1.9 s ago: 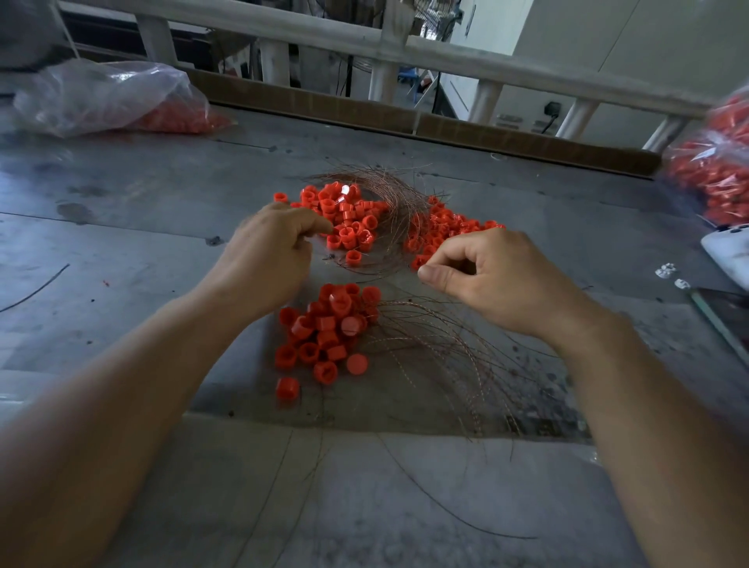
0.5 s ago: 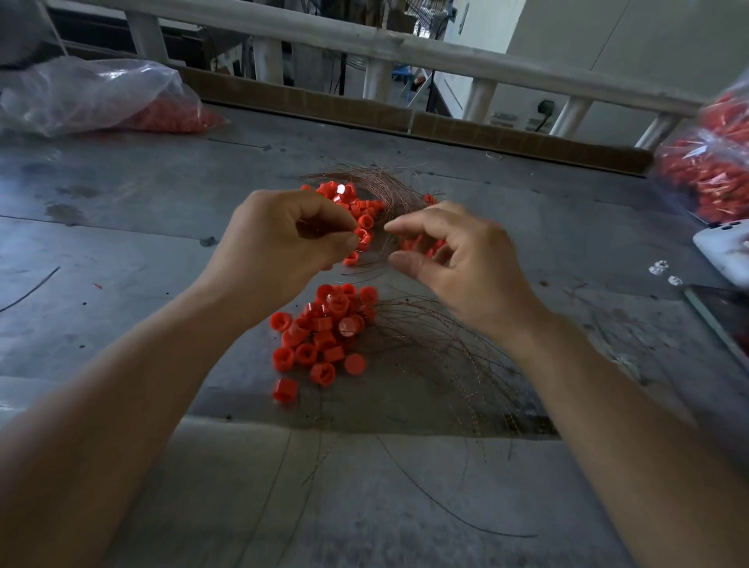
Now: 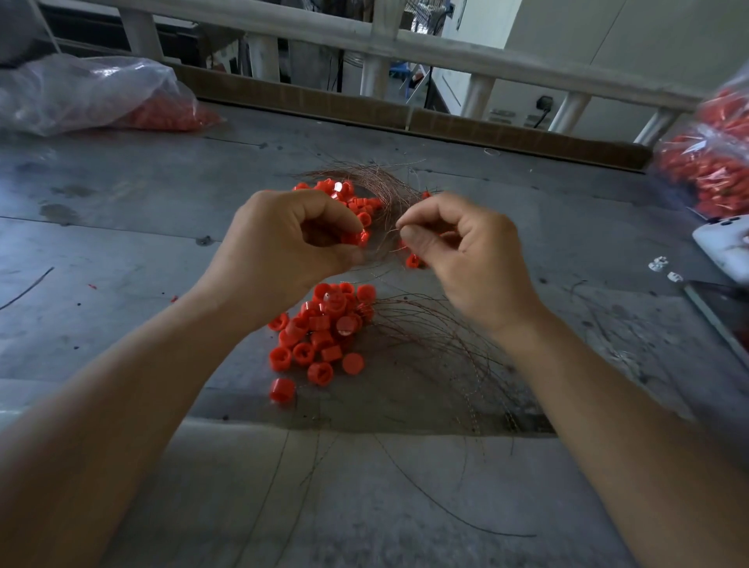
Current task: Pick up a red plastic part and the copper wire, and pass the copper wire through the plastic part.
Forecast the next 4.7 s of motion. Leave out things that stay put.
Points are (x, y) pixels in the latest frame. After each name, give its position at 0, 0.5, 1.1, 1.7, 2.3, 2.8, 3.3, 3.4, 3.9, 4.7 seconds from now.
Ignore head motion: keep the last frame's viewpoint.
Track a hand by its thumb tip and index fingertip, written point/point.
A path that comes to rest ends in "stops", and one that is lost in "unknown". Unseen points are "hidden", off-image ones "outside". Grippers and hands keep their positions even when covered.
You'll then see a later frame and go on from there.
red plastic cap: hidden hidden hidden (372, 232) (379, 237) (382, 235) (382, 235) (383, 236) (383, 238) (385, 246)
thin copper wire: (384, 231) hidden hidden (395, 231) (398, 237) (401, 238) (402, 240) (402, 240) (402, 242) (418, 291)
left hand: (367, 258)/(369, 227) (354, 255)/(356, 229) (350, 250)/(357, 215) (374, 265)/(390, 225) (372, 265)/(408, 221) (371, 255)/(400, 211) (375, 256)/(399, 209) (372, 260)/(401, 208) (372, 258)/(400, 213) (375, 264)/(406, 234)
right hand: (397, 231)/(391, 226) (585, 117)/(593, 111) (577, 117)/(587, 112) (401, 225)/(397, 219) (403, 235)/(396, 237) (407, 237)/(401, 244) (406, 238)/(402, 243) (407, 238)/(402, 244) (403, 242)/(398, 246) (471, 203)/(469, 208)

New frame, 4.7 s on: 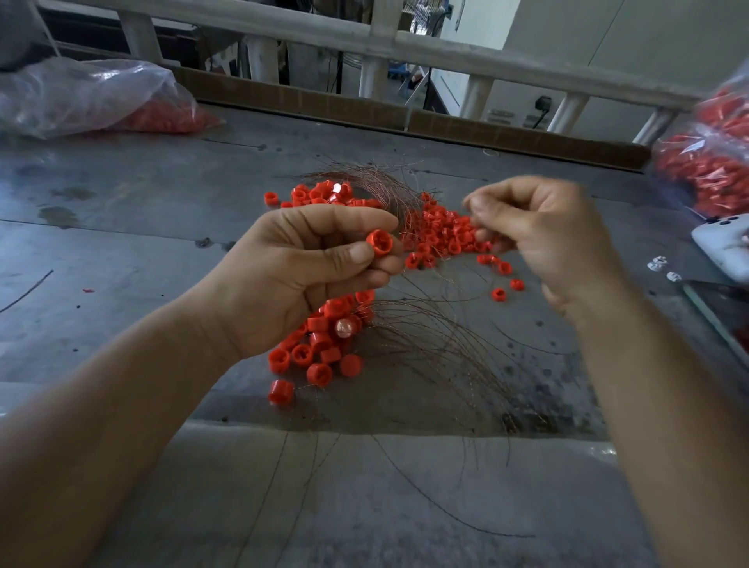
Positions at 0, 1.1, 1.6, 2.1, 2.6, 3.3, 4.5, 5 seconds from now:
red plastic cap: (379, 242) (373, 244) (371, 245) (373, 250) (368, 249) (371, 253) (367, 253) (372, 263)
small red plastic insert: hidden (443, 223) (403, 237) (381, 348) stops
left hand: (369, 261)/(400, 231) (362, 263)/(388, 243) (359, 264)/(388, 244) (365, 268)/(395, 245) (360, 267)/(378, 243) (361, 270)/(385, 248) (366, 268)/(379, 246) (370, 273)/(391, 263)
right hand: (466, 201)/(463, 206) (442, 222)/(425, 211) (398, 240)/(386, 224) (391, 249)/(385, 241) (410, 226)/(412, 230) (483, 264)/(484, 253) (367, 272)/(368, 237) (368, 277)/(369, 234)

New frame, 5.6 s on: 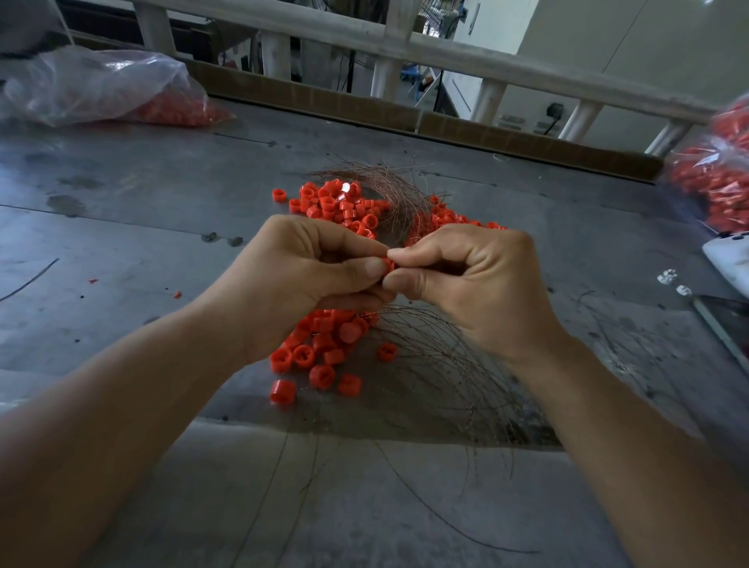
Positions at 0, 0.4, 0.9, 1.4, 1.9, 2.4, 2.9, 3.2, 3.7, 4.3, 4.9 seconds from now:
red plastic cap: (387, 266) (396, 284) (398, 267) (397, 270) (377, 235) hidden hidden hidden hidden hidden hidden
thin copper wire: hidden hidden hidden hidden (403, 259) (403, 224) (392, 307) hidden hidden hidden hidden
red plastic cap: hidden hidden hidden hidden hidden hidden hidden hidden hidden (314, 245) (334, 225)
left hand: (382, 277)/(404, 265) (384, 297)/(404, 271) (419, 290)/(415, 196) (416, 284)/(423, 199) (369, 227)/(387, 192) (349, 226)/(359, 212) (361, 275)/(355, 281) (341, 238)/(350, 231) (328, 245)/(345, 248) (319, 244)/(325, 222) (357, 233)/(350, 219)
right hand: (378, 276)/(383, 229) (375, 298)/(361, 245) (376, 268)/(376, 268) (373, 278)/(380, 272) (383, 275)/(370, 249) (426, 233)/(425, 240) (401, 312)/(404, 307) (417, 267)/(428, 273) (455, 221)/(460, 238) (455, 236)/(456, 240) (474, 205)/(474, 212)

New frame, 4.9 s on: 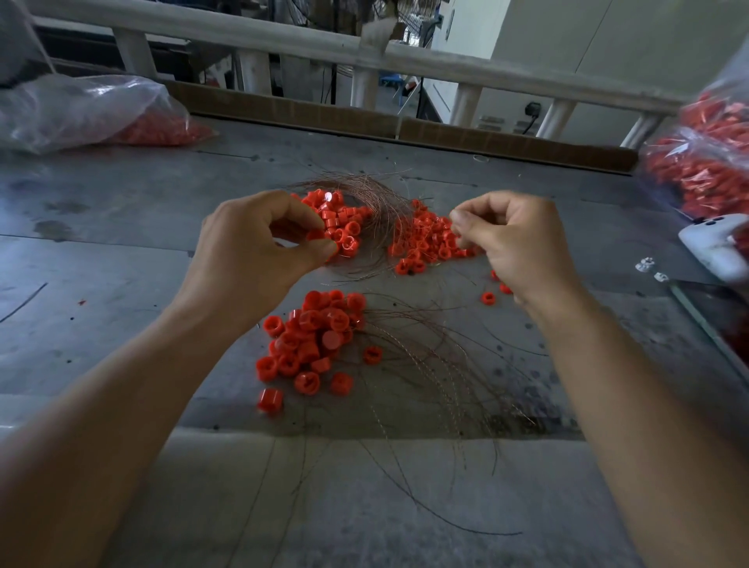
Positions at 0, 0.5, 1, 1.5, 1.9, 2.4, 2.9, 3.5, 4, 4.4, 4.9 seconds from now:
red plastic cap: (314, 237) (360, 254) (360, 253) (384, 287) (386, 295) (370, 262) (363, 257) (358, 255) (349, 252) (357, 249) (361, 248)
thin copper wire: hidden (395, 240) (414, 226) (423, 210) hidden hidden hidden hidden (483, 161) (439, 195) (381, 242)
left hand: (337, 242)/(328, 229) (380, 272)/(381, 246) (378, 275)/(386, 251) (396, 306)/(409, 274) (403, 313)/(416, 284) (385, 279)/(388, 254) (381, 274)/(383, 248) (377, 274)/(379, 246) (367, 274)/(370, 241) (366, 277)/(370, 234) (375, 280)/(379, 245)
right hand: (449, 209)/(448, 215) (395, 236)/(395, 239) (415, 221)/(410, 212) (428, 204)/(428, 201) (475, 172)/(481, 179) (459, 227)/(457, 235) (451, 256)/(456, 264) (491, 194)/(484, 185) (512, 163)/(507, 133) (485, 151)/(500, 99) (388, 238)/(387, 236)

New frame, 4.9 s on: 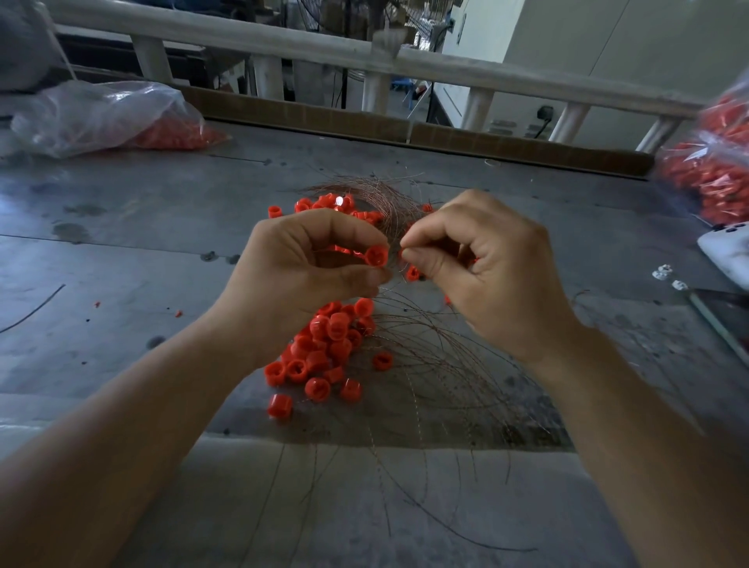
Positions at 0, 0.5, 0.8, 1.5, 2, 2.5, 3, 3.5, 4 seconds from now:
thin copper wire: (396, 248) (400, 250) (399, 253) (401, 254) (404, 301) (417, 310) (412, 309) (410, 311) (409, 315)
left hand: (391, 288)/(395, 252) (383, 282)/(392, 241) (388, 281)/(403, 239) (377, 278)/(399, 242) (376, 288)/(403, 253) (374, 283)/(398, 251) (370, 278)/(400, 244) (376, 283)/(394, 258) (377, 289)/(390, 259)
right hand: (403, 245)/(402, 242) (402, 245)/(403, 243) (397, 253)/(397, 253) (404, 253)/(393, 241) (381, 281)/(412, 255) (502, 269)/(506, 266) (466, 219)/(474, 212) (385, 272)/(381, 243) (377, 279)/(374, 234)

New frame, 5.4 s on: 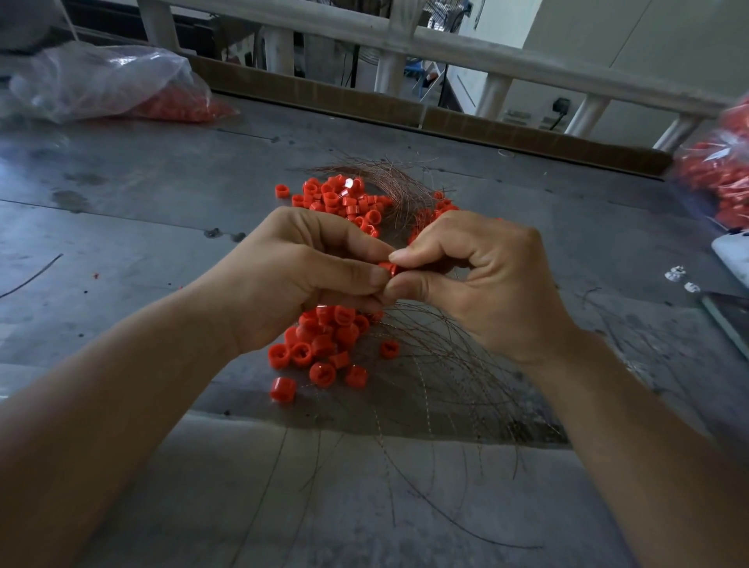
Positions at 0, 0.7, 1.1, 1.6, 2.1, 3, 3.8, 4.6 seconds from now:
red plastic cap: (389, 268) (397, 270) (400, 271) (408, 257) (399, 250) (341, 273) stops
left hand: (386, 296)/(402, 274) (428, 313)/(422, 193) (421, 297)/(431, 187) (393, 266)/(409, 182) (394, 242)/(403, 179) (334, 241)/(347, 237) (332, 229)/(336, 222) (346, 231)/(356, 219)
right hand: (377, 283)/(381, 250) (376, 265)/(382, 266) (383, 272)/(382, 276) (387, 271)/(383, 214) (384, 293)/(374, 212) (398, 288)/(402, 290) (481, 201)/(482, 214) (436, 256)/(398, 235)

